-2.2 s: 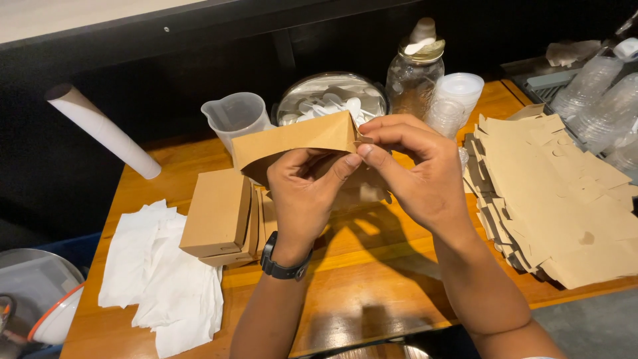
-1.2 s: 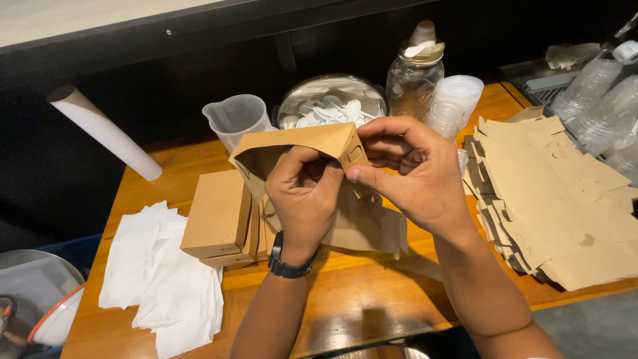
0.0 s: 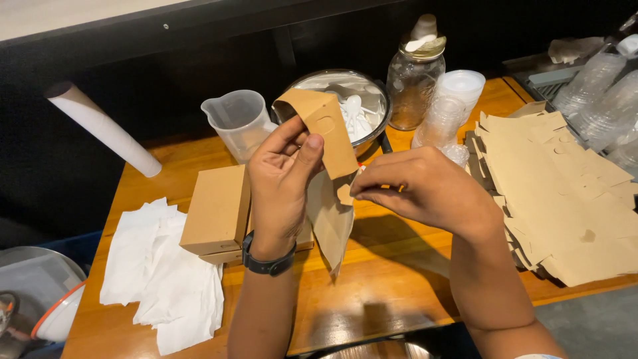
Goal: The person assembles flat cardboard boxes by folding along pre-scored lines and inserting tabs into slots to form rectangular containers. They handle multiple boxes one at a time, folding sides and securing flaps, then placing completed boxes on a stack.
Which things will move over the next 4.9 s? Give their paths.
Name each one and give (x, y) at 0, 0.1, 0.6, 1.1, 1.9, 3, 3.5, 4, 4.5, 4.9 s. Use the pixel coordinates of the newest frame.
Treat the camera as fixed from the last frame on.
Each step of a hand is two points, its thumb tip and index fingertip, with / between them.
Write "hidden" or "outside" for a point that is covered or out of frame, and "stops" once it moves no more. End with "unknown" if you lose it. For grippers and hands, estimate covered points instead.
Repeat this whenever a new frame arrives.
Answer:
partly folded brown cardboard box: (324, 155) (328, 142) (322, 125) (291, 143) (304, 157) (300, 153) (310, 148) (303, 159) (307, 161) (296, 164)
left hand: (318, 141)/(314, 114) (345, 169)/(329, 121) (352, 172)/(348, 147) (348, 159)/(330, 160) (342, 156)/(332, 146) (348, 155)/(323, 130) (349, 166)/(343, 131) (328, 160)/(325, 142) (328, 167)/(323, 140) (327, 164)/(340, 132)
right hand: (359, 200)/(355, 191) (359, 180)/(359, 171) (394, 167)/(385, 160) (362, 149)/(372, 147) (365, 137)/(371, 136) (362, 140)/(365, 143) (363, 140)/(380, 138) (357, 150)/(366, 128) (358, 147)/(369, 140) (322, 238)/(341, 139)

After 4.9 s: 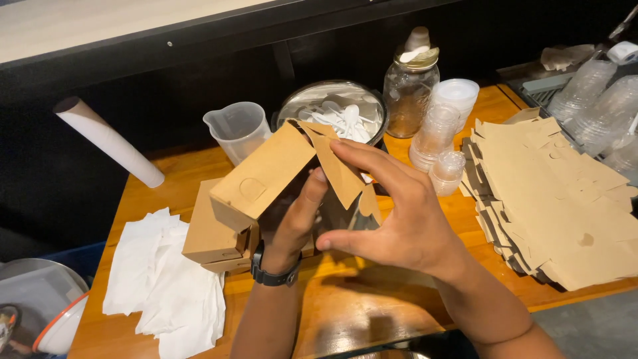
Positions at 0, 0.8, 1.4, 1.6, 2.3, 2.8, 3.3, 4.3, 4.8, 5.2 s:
partly folded brown cardboard box: (294, 172) (289, 169) (293, 160) (298, 158) (285, 153) (312, 151) (326, 153) (304, 171) (312, 164) (284, 142)
left hand: (323, 172)/(336, 141) (306, 166)/(292, 140) (314, 165)/(303, 138) (319, 163)/(310, 136) (303, 171)/(309, 154) (339, 189)/(343, 156) (328, 165)/(338, 151) (336, 202)/(337, 163) (338, 171)/(330, 157) (320, 157)/(301, 133)
right hand: (318, 242)/(336, 147) (368, 187)/(341, 165) (363, 177)/(336, 153) (367, 175)/(342, 152) (346, 197)/(330, 166) (351, 165)/(368, 124) (359, 149)/(387, 123) (349, 165)/(363, 150) (358, 149)/(382, 146) (343, 174)/(351, 178)

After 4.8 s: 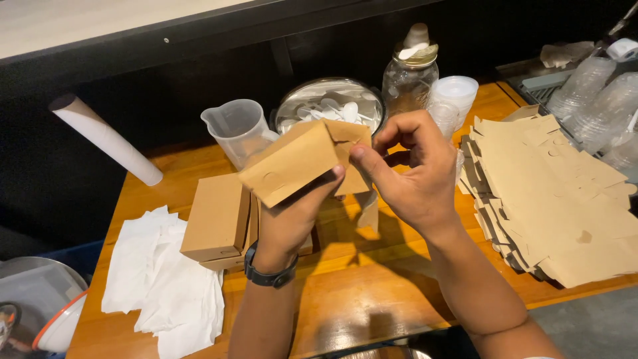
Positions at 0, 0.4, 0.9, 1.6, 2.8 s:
partly folded brown cardboard box: (311, 163) (282, 140) (287, 150) (293, 156) (331, 135)
left hand: (338, 169)/(330, 155) (319, 155)/(299, 131) (328, 158)/(311, 135) (339, 149)/(329, 147) (399, 230)/(356, 200)
right hand: (357, 146)/(382, 143) (342, 172)/(351, 177) (351, 146)/(362, 147) (353, 147)/(360, 146) (388, 115)/(397, 101)

